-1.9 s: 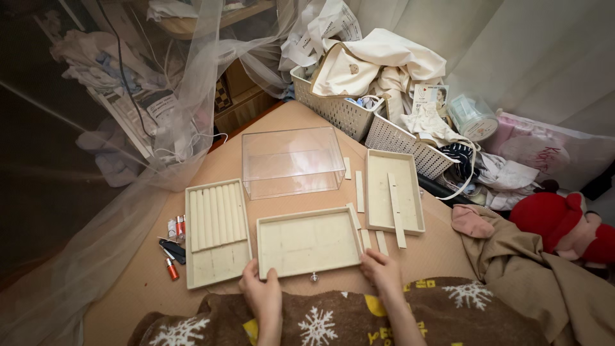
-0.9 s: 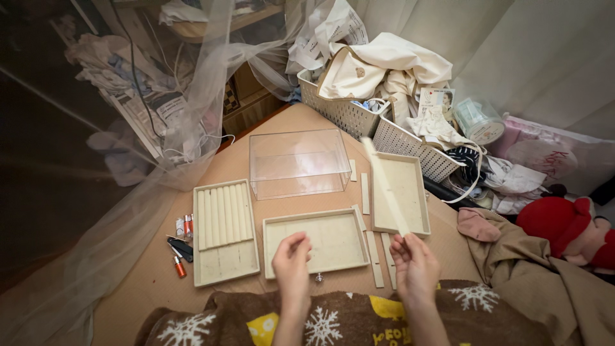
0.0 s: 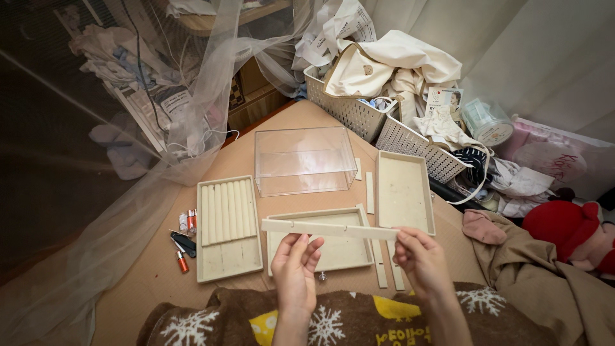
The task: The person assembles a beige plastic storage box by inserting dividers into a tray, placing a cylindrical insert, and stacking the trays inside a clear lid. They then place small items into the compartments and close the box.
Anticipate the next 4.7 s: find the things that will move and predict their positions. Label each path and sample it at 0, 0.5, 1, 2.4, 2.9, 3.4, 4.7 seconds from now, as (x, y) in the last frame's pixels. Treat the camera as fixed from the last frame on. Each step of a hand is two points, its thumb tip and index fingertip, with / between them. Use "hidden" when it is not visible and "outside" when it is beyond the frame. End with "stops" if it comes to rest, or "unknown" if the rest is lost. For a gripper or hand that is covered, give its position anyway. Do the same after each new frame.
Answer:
long beige notched divider: (332, 230) (338, 233) (328, 239) (313, 237) (311, 239) (307, 237) (320, 238)
left hand: (303, 237)/(303, 233) (308, 240)/(305, 229) (304, 246)/(297, 236) (296, 246)/(301, 241) (289, 254)/(297, 244) (264, 248)/(268, 244) (331, 263)/(330, 255)
right hand: (400, 235)/(392, 232) (402, 232)/(402, 219) (381, 242)/(384, 237) (343, 246)/(332, 237) (341, 247)/(331, 241) (359, 249)/(354, 239) (410, 238)/(410, 233)

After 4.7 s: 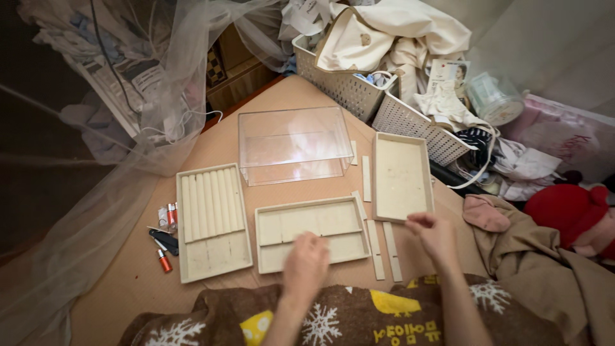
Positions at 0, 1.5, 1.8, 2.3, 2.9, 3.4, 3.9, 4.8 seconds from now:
short beige notched divider: (392, 252) (392, 252) (397, 254) (378, 240) (374, 234) (339, 228) (318, 229) (295, 228)
left hand: (325, 252)/(324, 244) (329, 251)/(330, 246) (356, 265)/(355, 261) (367, 248)/(368, 243) (343, 233)/(336, 216) (323, 221)/(311, 206) (338, 249)/(341, 254) (324, 253)/(320, 248)
right hand: (408, 223)/(408, 218) (404, 245)/(408, 244) (392, 254)/(400, 248) (376, 231)/(376, 229) (383, 220)/(381, 210) (353, 236)/(354, 227) (332, 222)/(331, 214) (319, 236)/(326, 234)

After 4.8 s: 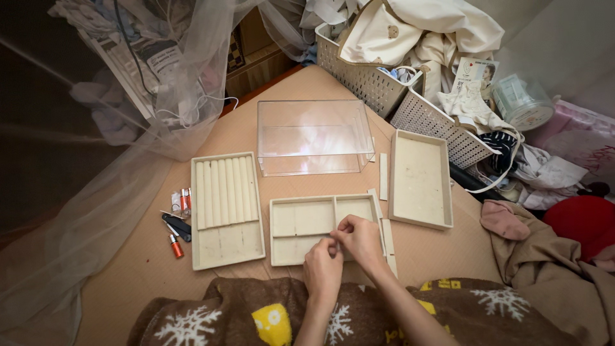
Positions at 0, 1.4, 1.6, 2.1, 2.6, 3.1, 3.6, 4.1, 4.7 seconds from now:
short beige notched divider: (336, 224) (342, 233) (341, 237) (337, 228) (335, 227) (345, 229) (337, 232) (339, 229) (409, 243)
left hand: (338, 249)/(334, 243) (331, 247)/(330, 238) (325, 231)/(321, 218) (329, 242)/(329, 233) (331, 247)/(333, 236) (325, 241)/(321, 235) (342, 247)/(335, 241) (337, 244)/(333, 237) (396, 271)/(395, 263)
right hand: (334, 232)/(341, 230) (354, 227)/(347, 219) (351, 247)/(351, 240) (339, 239)/(344, 238) (338, 236)/(343, 238) (352, 213)/(345, 213) (337, 223)/(335, 220) (346, 218)/(342, 216) (413, 248)/(412, 243)

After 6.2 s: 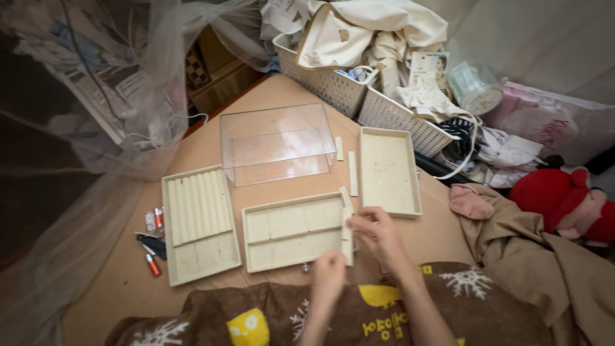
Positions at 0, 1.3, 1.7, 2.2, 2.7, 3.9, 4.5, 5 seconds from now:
short beige notched divider: (347, 236) (254, 237) (253, 238) (256, 237) (257, 239) (260, 230) (261, 233) (260, 223)
left hand: (341, 257)/(345, 265) (267, 256)/(267, 258) (274, 265)/(268, 257) (250, 240)/(249, 230) (254, 235)/(259, 232) (266, 242)/(263, 238) (268, 244)/(263, 246) (267, 237)/(268, 229)
right hand: (355, 234)/(349, 222) (266, 238)/(271, 242) (264, 237)/(270, 238) (269, 238)/(271, 240) (329, 224)/(325, 218) (258, 215)/(263, 214) (263, 219)/(265, 216) (331, 221)/(327, 219)

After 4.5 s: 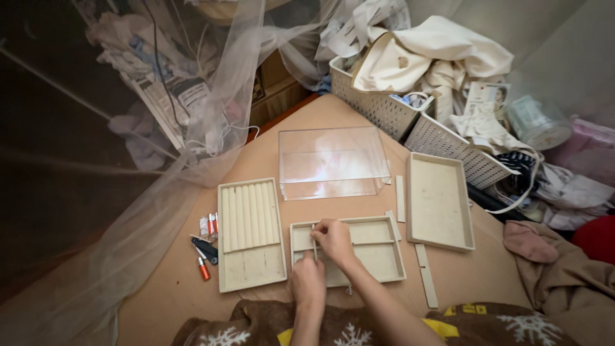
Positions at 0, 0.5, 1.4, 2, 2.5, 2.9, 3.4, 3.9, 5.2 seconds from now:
short beige notched divider: (426, 275) (426, 275) (429, 267) (373, 246) (356, 246) stops
left hand: (318, 259)/(312, 260) (318, 252)/(319, 243) (335, 257)/(333, 246) (367, 279)/(369, 273) (363, 270)/(358, 264) (357, 266)/(354, 269) (356, 263)/(353, 270) (337, 264)/(341, 264) (324, 264)/(313, 246)
right hand: (314, 233)/(316, 230) (384, 244)/(379, 241) (424, 275)/(436, 270) (373, 248)/(374, 242) (356, 247)/(361, 243) (353, 247)/(357, 246) (354, 244)/(359, 249) (412, 259)/(415, 258) (361, 263)/(367, 265)

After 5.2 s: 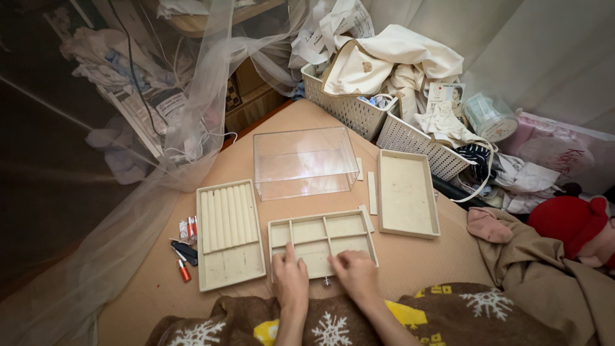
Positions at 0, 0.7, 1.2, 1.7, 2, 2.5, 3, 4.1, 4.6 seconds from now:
beige drawer tray with crystal knob: (322, 244) (334, 223) (335, 230) (341, 222) (332, 229) (314, 221) (310, 211) (304, 176) (304, 168)
long beige notched divider: (321, 239) (333, 215) (334, 224) (340, 215) (331, 221) (313, 215) (309, 206) (305, 173) (305, 167)
short beige notched divider: (329, 242) (345, 221) (345, 230) (349, 220) (340, 226) (322, 217) (317, 208) (311, 173) (310, 166)
short beige notched divider: (292, 238) (303, 223) (314, 226) (306, 228) (301, 232) (286, 221) (282, 211) (279, 173) (279, 165)
left hand: (299, 263)/(289, 246) (275, 243)/(276, 232) (287, 245)/(284, 234) (283, 246)/(281, 242) (280, 253)/(275, 245) (264, 240)/(259, 234) (261, 227)/(258, 221) (284, 209)/(275, 206) (287, 202)/(275, 200)
right hand: (333, 258)/(340, 259) (391, 238)/(393, 231) (384, 245)/(382, 244) (404, 233)/(402, 225) (389, 235)/(388, 228) (366, 219)/(369, 216) (359, 213)/(362, 209) (347, 194)/(359, 188) (346, 187)/(355, 186)

